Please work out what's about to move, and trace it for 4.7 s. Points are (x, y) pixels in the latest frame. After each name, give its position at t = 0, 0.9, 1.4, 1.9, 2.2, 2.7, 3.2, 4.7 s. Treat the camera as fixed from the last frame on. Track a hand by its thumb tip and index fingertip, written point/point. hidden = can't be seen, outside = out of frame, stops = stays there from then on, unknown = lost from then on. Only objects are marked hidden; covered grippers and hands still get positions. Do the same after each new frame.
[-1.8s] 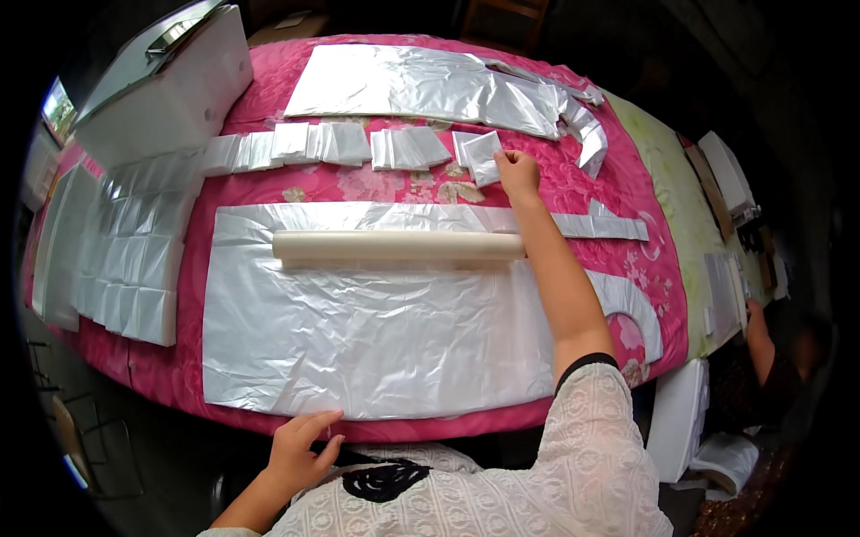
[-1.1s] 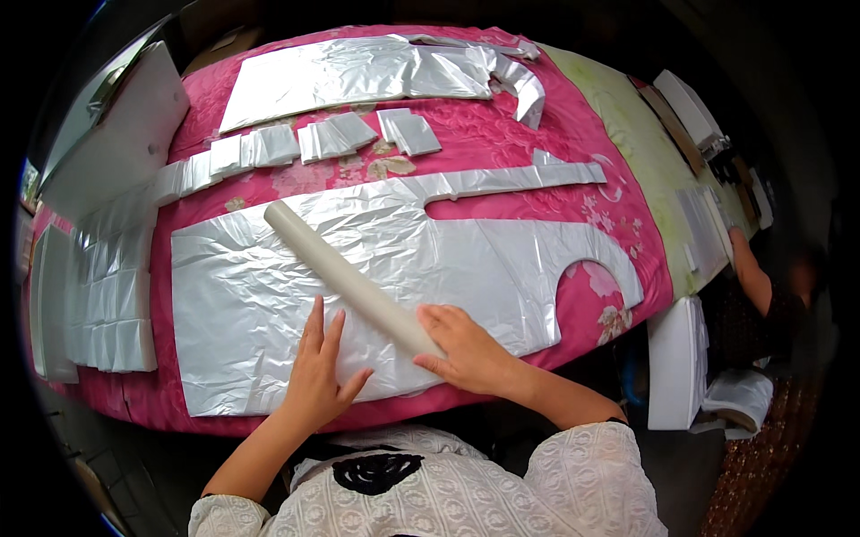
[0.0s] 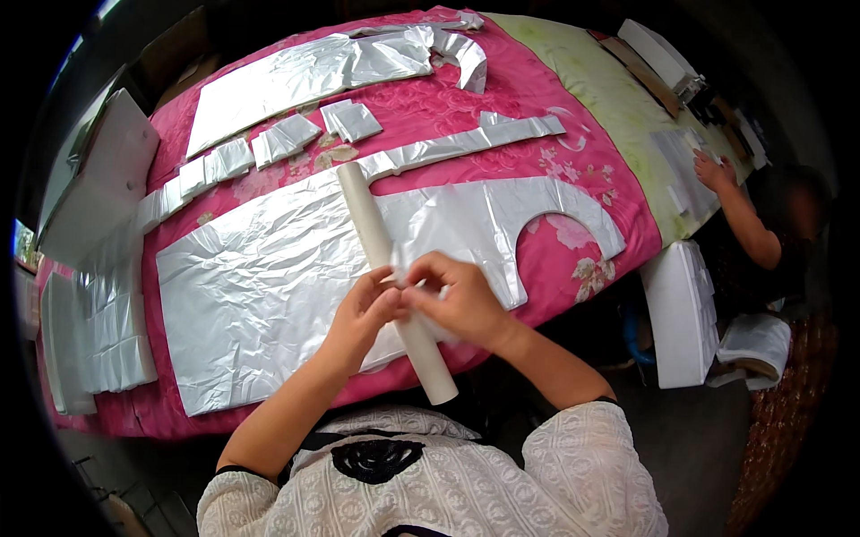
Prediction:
cream plastic tube: (394, 279) (390, 282) (384, 283) (379, 278) (379, 278) (379, 278) (379, 278) (180, 362)
thin white plastic apron: (363, 268) (334, 288) (327, 281) (331, 273) (340, 270) (303, 277) (261, 299) (193, 332)
left hand: (395, 295)/(400, 276) (183, 332)/(181, 313) (375, 313)/(364, 261) (372, 315)/(360, 262) (377, 315)/(362, 264) (385, 306)/(364, 262) (390, 307)/(371, 261) (251, 441)/(225, 422)
right hand: (407, 296)/(412, 282) (424, 394)/(445, 378) (410, 357)/(437, 355) (370, 152)/(361, 170) (521, 101)/(507, 95) (205, 327)/(212, 286) (312, 329)/(290, 295) (176, 340)/(177, 292)

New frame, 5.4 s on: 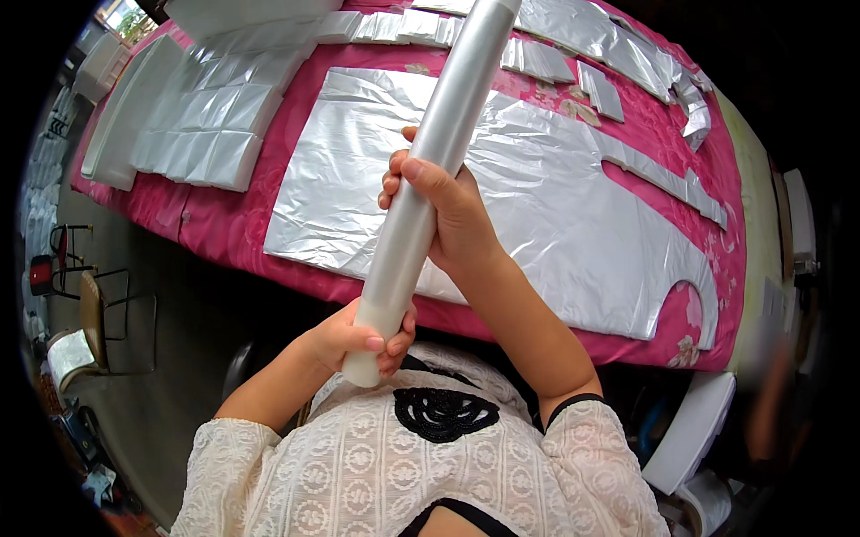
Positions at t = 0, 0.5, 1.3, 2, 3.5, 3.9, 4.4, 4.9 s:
cream plastic tube: (425, 181) (443, 237) (415, 287) (489, 304) (516, 253) (526, 133) stops
thin white plastic apron: (441, 141) (455, 215) (459, 246) (507, 215) (495, 211) (488, 222) (489, 238) (496, 234)
left hand: (373, 343)/(414, 325) (400, 310)/(406, 313) (392, 343)/(396, 343) (384, 320)/(397, 281) (449, 324)/(481, 295) (458, 327)/(488, 298) (443, 332)/(477, 315) (464, 246)/(474, 205)
right hand: (410, 160)/(406, 133) (469, 152)/(470, 153) (528, 163)/(532, 172) (568, 142)/(566, 146) (531, 278)/(526, 240) (535, 150)/(529, 116) (500, 291)/(480, 263) (508, 242)/(508, 240)

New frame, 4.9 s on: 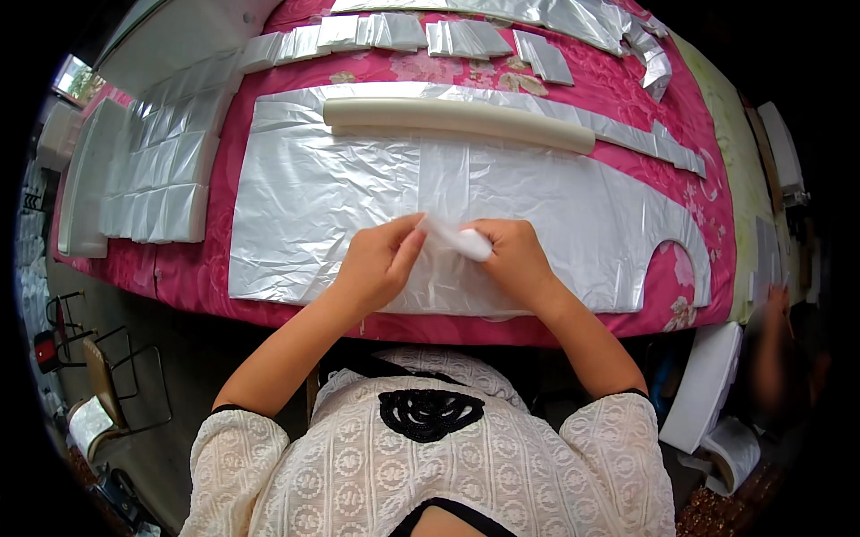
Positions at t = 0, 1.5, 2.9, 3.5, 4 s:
thin white plastic apron: (449, 234) (447, 207) (450, 214) (440, 219) hidden
left hand: (417, 253)/(421, 208) (421, 252)/(434, 234) (467, 254)/(446, 185) (442, 274)/(420, 209) (347, 358)/(360, 355)
right hand: (464, 240)/(464, 236) (477, 207)/(452, 188) (459, 224)/(469, 237) (452, 240)/(460, 203) (321, 363)/(310, 316)

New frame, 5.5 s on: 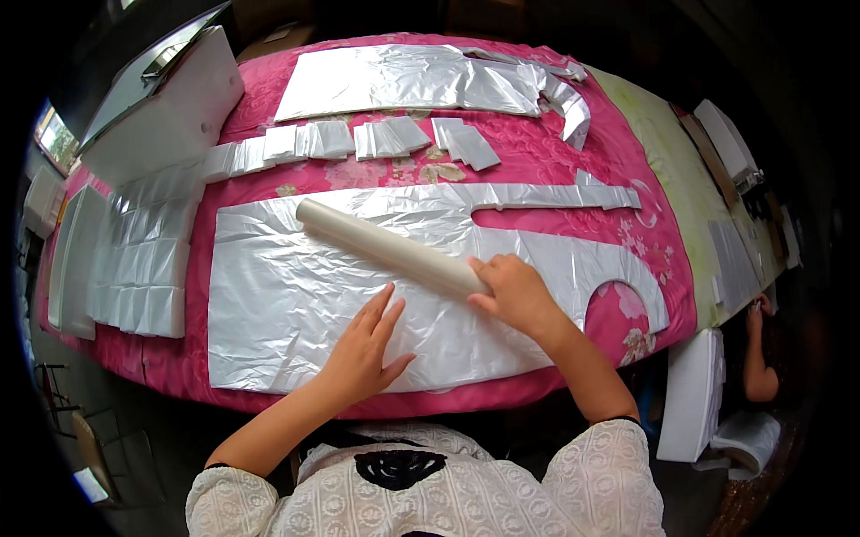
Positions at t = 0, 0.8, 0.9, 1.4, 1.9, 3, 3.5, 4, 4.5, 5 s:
cream plastic tube: (399, 251) (457, 296) (457, 296) (455, 292) (459, 304) (465, 307) (465, 307) (465, 307) (398, 313) (275, 330)
thin white plastic apron: (410, 289) (420, 282) (421, 285) (403, 299) (385, 297) (387, 286) (371, 275) (343, 296) (339, 296) (272, 303)
left hand: (408, 357)/(404, 304) (481, 370)/(481, 318) (480, 367)/(481, 315) (363, 318)/(367, 322) (260, 296)/(267, 275) (452, 341)/(444, 292) (454, 339)/(448, 293) (455, 342)/(449, 289) (319, 375)/(296, 322) (249, 424)/(230, 390)
right hand: (471, 304)/(470, 270) (631, 272)/(633, 265) (619, 271)/(624, 270) (431, 410)/(442, 377) (466, 416)/(487, 410) (557, 171)/(542, 167) (285, 281)/(294, 238) (403, 336)/(386, 309) (370, 394)/(350, 354) (260, 343)/(245, 316)

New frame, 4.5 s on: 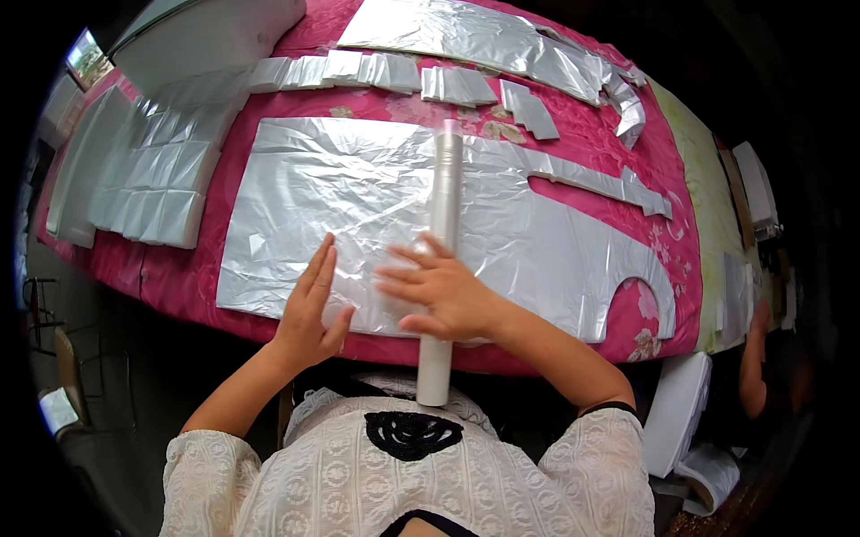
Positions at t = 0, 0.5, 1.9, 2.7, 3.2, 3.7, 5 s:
cream plastic tube: (441, 258) (300, 255) (390, 241) (377, 309) (353, 356) (439, 281) (455, 221)
thin white plastic apron: (383, 228) (302, 225) (401, 208) (402, 274) (507, 234) (449, 249) (442, 261)
left hand: (343, 309)/(334, 247) (253, 355)/(238, 314) (370, 336)/(373, 319) (330, 389)/(354, 385) (277, 423)/(295, 405) (417, 337)/(434, 299) (433, 358)/(457, 330)
right hand: (396, 338)/(379, 292) (281, 266)/(269, 235) (367, 225)/(377, 212) (460, 202)/(459, 209) (576, 171)/(574, 177) (477, 162)/(477, 166) (472, 235)/(458, 201)

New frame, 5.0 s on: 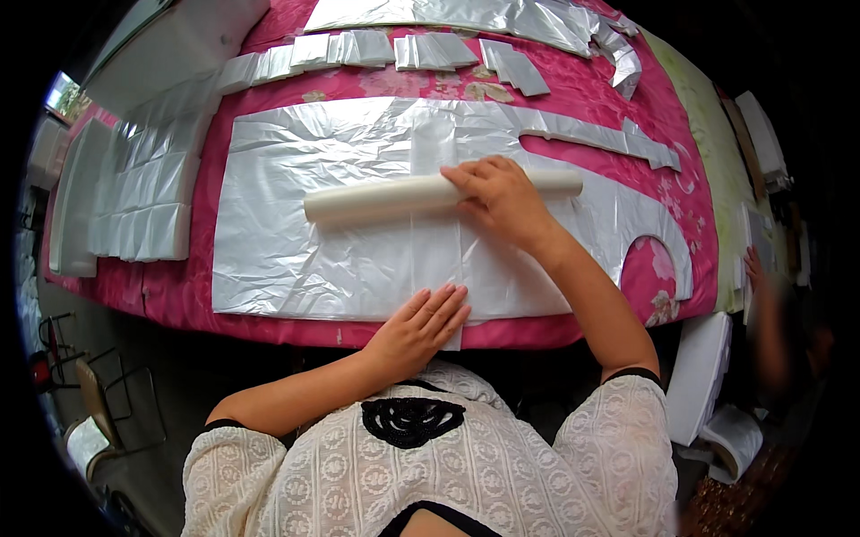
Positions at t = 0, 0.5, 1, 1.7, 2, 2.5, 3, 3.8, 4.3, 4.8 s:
cream plastic tube: (443, 191) (439, 128) stops
thin white plastic apron: (437, 235) (436, 246) (436, 247) (440, 255) (440, 216) (440, 216) (442, 215) (445, 263) (437, 219) (442, 223)
left hand: (438, 338)/(460, 306) (419, 356)/(439, 332) (414, 352)/(423, 340) (411, 278)/(418, 238) (435, 270)/(425, 215) (446, 271)/(432, 219) (419, 245)/(433, 216) (418, 285)/(435, 254) (419, 235)/(392, 177) (464, 266)/(435, 191)
right hand: (466, 204)/(445, 170) (460, 222)/(429, 198) (465, 282)/(437, 262) (462, 259)/(455, 249) (452, 224)/(460, 238) (462, 235)/(459, 202) (468, 221)/(447, 203) (471, 269)/(461, 258) (451, 223)/(466, 240) (472, 249)/(488, 241)

